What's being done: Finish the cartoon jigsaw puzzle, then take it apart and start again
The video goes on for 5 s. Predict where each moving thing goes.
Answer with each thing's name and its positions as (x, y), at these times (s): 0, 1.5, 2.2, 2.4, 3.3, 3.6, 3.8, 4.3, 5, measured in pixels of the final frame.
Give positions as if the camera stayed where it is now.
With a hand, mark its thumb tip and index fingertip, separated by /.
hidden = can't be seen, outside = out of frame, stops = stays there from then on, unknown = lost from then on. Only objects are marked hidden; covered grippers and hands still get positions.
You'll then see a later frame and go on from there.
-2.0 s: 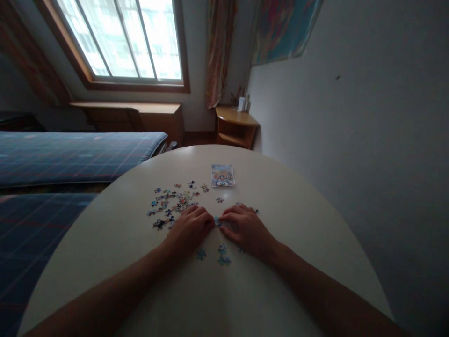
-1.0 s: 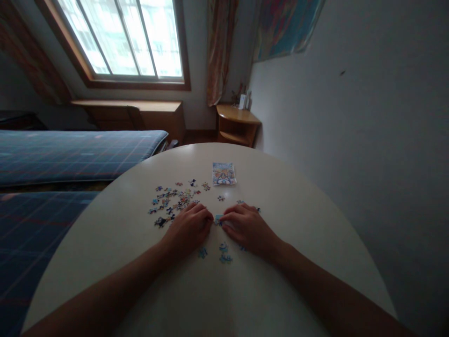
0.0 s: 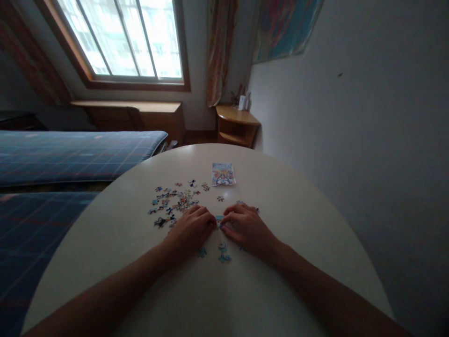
right hand: (223, 228)/(221, 225) (223, 220)/(219, 210) (220, 224)/(222, 219) (219, 225)/(221, 221) (221, 225)/(221, 223) (222, 225)/(222, 223) (223, 225)/(222, 223) (228, 230)/(220, 225) (238, 219)/(231, 221)

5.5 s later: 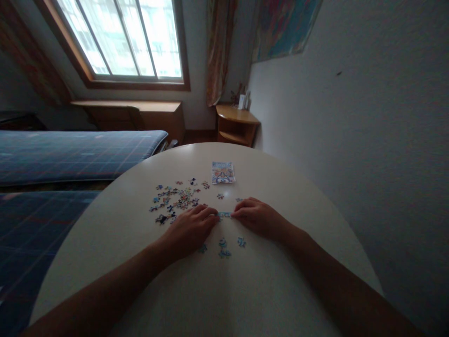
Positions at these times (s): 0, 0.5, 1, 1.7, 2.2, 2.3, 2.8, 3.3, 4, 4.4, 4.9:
blue patterned jigsaw piece: (241, 242) (241, 242) hidden hidden hidden hidden hidden (243, 241) (221, 216) stops
right hand: (237, 218)/(232, 220) (229, 245)/(230, 240) (226, 249)/(224, 242) (232, 248)/(226, 235) (232, 247)/(230, 243) (233, 247)/(231, 244) (235, 248)/(230, 239) (245, 249)/(241, 243) (228, 218)/(223, 217) (226, 220)/(223, 216) (224, 222)/(223, 217)

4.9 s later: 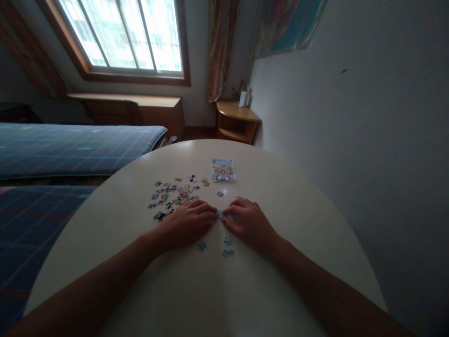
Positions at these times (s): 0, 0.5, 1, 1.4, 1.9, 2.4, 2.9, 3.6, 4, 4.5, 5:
blue patterned jigsaw piece: (220, 216) (221, 216) (222, 215) (224, 215) (224, 216) (225, 217) (225, 217) (223, 216) (222, 216) (223, 215) (233, 218)
right hand: (223, 220)/(222, 214) (225, 220)/(222, 217) (226, 220)/(224, 221) (229, 222)/(225, 224) (232, 221)/(231, 214) (234, 222)/(231, 215) (233, 221)/(231, 216) (227, 224)/(226, 214) (225, 222)/(223, 215) (226, 219)/(224, 219) (235, 221)/(236, 220)

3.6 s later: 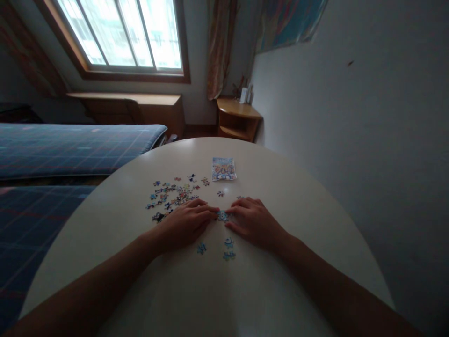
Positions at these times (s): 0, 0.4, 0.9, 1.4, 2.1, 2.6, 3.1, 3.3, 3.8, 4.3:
blue patterned jigsaw piece: (224, 217) (222, 217) (224, 216) (233, 219) (234, 219) (236, 217) stops
right hand: (228, 225)/(226, 215) (226, 223)/(224, 216) (226, 220)/(224, 220) (236, 222)/(237, 221) (235, 222)/(235, 216) (237, 221)/(235, 214) (240, 223)/(240, 216) (240, 223)/(240, 218) (238, 223)/(238, 216) (242, 234)/(241, 232)

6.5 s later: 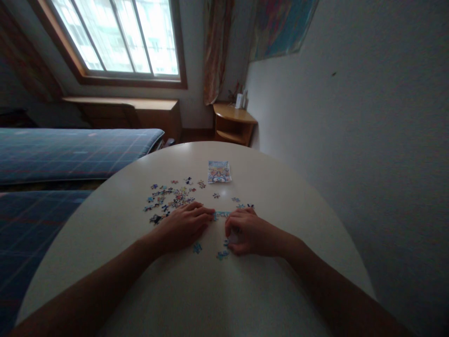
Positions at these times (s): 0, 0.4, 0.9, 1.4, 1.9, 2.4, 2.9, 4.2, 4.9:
blue and white jigsaw piece: (227, 242) (224, 228) (217, 217) (220, 218) (218, 218) (219, 218) (218, 217) (220, 218) (220, 220)
left hand: (206, 224)/(214, 220) (206, 224)/(214, 221) (207, 224)/(215, 220) (207, 224)/(215, 220) (207, 224)/(216, 220) (207, 224)/(215, 220) (206, 225)/(217, 220) (213, 230)/(221, 221) (211, 228)/(219, 220)
right hand: (231, 248)/(229, 238) (226, 232)/(221, 227) (221, 220)/(219, 215) (224, 215)/(217, 213) (220, 219)/(218, 215) (223, 223)/(221, 212) (223, 221)/(221, 215) (228, 223)/(223, 221) (242, 234)/(239, 229)

